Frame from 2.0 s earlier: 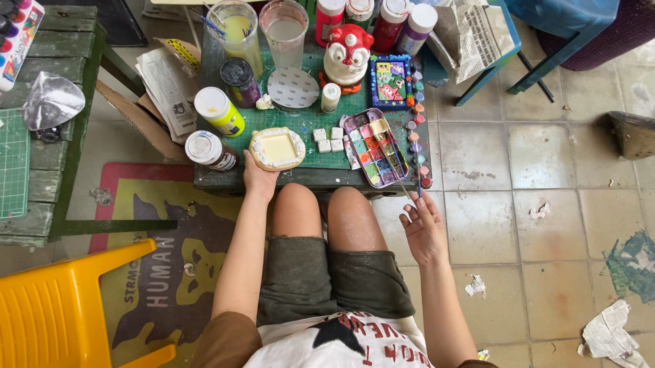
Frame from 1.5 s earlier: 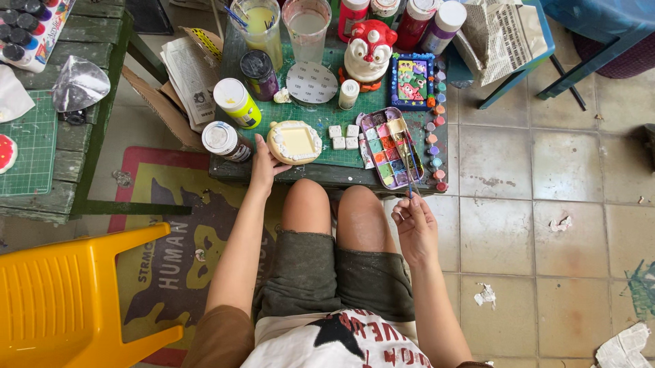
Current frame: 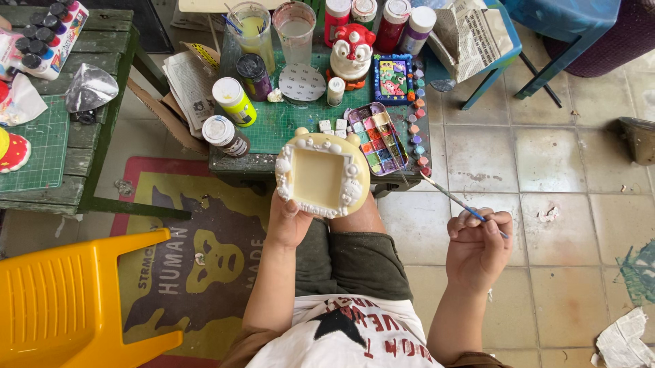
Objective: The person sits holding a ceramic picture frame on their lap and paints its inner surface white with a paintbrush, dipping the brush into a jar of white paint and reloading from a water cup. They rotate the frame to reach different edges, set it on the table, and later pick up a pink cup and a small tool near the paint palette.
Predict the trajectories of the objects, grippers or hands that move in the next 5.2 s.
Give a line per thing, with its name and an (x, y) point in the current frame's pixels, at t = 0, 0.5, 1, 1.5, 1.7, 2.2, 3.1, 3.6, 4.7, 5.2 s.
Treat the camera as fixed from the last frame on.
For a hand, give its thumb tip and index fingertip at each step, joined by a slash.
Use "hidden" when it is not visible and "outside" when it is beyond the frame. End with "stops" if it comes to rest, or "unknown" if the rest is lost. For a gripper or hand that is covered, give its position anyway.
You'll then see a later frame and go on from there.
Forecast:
cream ceramic picture frame with ears and white trim: (321, 176) (327, 187) (326, 188) (330, 188) (327, 188) (325, 199) (334, 199) (336, 189) (352, 181) (310, 160)
blue-handled paintbrush: (464, 205) (470, 223) (439, 264) (435, 262) (449, 255) (459, 245) (421, 208) (405, 192) (410, 212) (415, 178)
left hand: (293, 203)/(309, 170) (285, 202)/(306, 166) (291, 205)/(308, 166) (293, 206)/(311, 164) (295, 211)/(310, 168) (301, 231)/(302, 174) (329, 233)/(311, 184) (332, 222)/(312, 174) (336, 209)/(330, 175) (295, 180)/(295, 164)
right hand: (491, 225)/(487, 226) (502, 243)/(497, 241) (472, 287)/(478, 277) (460, 282)/(467, 274) (480, 277)/(487, 270) (487, 261)/(493, 257) (378, 220)/(402, 205) (375, 203)/(395, 198) (384, 205)/(401, 213) (437, 192)/(414, 199)

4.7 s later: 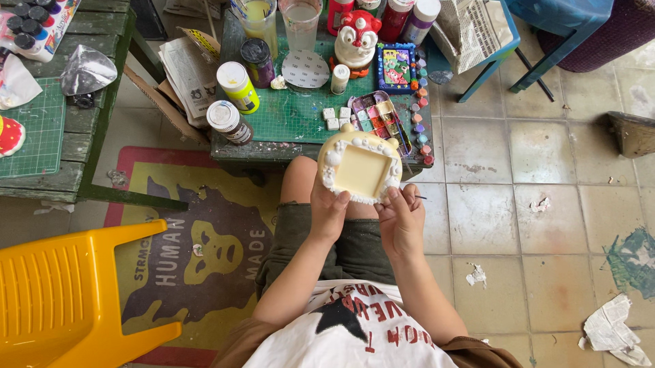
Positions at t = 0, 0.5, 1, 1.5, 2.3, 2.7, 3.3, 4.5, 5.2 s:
cream ceramic picture frame with ears and white trim: (360, 167) (316, 147) (326, 147) (328, 146) (327, 148) (334, 149) (353, 168) (367, 183) (367, 185)
blue-handled paintbrush: (418, 197) (422, 165) (411, 115) (402, 128) (405, 126) (396, 119) (463, 165) (422, 221) (410, 222)
left hand: (346, 194)/(337, 162) (301, 167)/(300, 151) (309, 160)/(311, 147) (313, 159)/(313, 147) (311, 163)/(312, 153) (316, 165)/(318, 154) (329, 184)/(334, 169) (350, 212)/(347, 187) (351, 214)/(346, 187)
right hand: (392, 190)/(408, 199) (443, 178)/(420, 185) (419, 126)/(416, 120) (401, 126)/(401, 123) (408, 128)/(409, 123) (395, 121)/(397, 123) (472, 166)/(472, 160) (430, 224)/(434, 223) (417, 223)/(420, 223)

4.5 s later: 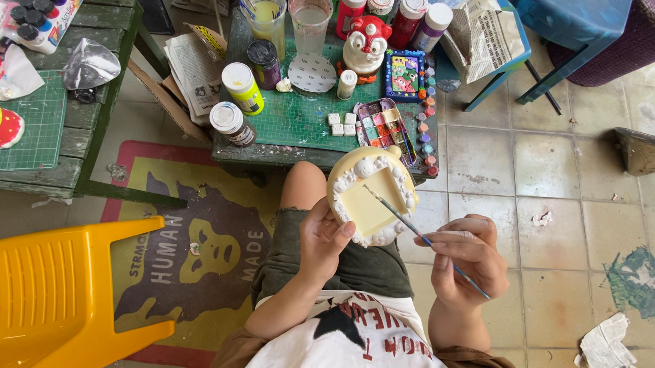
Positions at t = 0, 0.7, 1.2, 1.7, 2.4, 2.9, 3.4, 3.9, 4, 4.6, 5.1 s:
blue-handled paintbrush: (426, 240) (414, 241) (412, 244) (411, 246) stops
right hand: (435, 243)/(438, 243) (421, 242)/(424, 242) (419, 245)/(423, 248) (417, 248)/(422, 250) stops

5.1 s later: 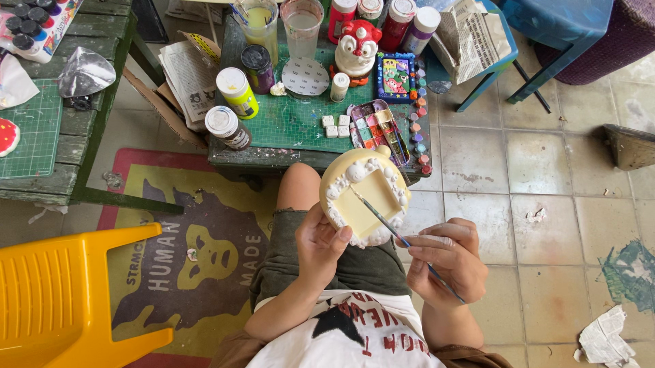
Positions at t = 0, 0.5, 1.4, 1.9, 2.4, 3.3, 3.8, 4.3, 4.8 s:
blue-handled paintbrush: (406, 243) (411, 241) (402, 245) (408, 241) (401, 238) (422, 240) (417, 240) stops
right hand: (413, 246)/(417, 246) (415, 243)/(420, 244) (412, 246)/(408, 245) (411, 241)/(411, 240) (407, 242)/(407, 240) (427, 243)/(429, 242) stops

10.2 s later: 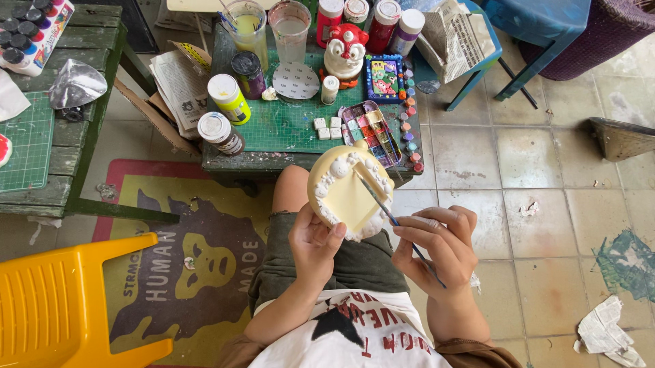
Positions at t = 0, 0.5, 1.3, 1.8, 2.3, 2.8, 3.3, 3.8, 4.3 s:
cream ceramic picture frame with ears and white trim: (350, 192) (344, 187) (338, 186) (335, 185) (336, 188) (352, 195) (363, 197) (354, 189) (345, 188)
blue-handled paintbrush: (401, 230) (391, 222) (385, 223) (373, 223) (470, 206) (426, 203) (430, 184) (429, 172) (467, 186)
left hand: (340, 225)/(330, 200) (341, 219)/(326, 202) (342, 218)/(321, 203) (341, 219)/(319, 205) (337, 224)/(308, 194) (358, 233)/(330, 205) (352, 219)/(349, 189) (346, 210)/(334, 185) (349, 226)/(326, 203)
right hand: (406, 230)/(400, 227) (391, 226)/(388, 217) (386, 225)/(379, 214) (376, 233)/(372, 220) (473, 226)/(457, 217) (396, 193)/(412, 204) (400, 182)/(417, 188) (423, 174)/(431, 188) (474, 198)/(475, 183)

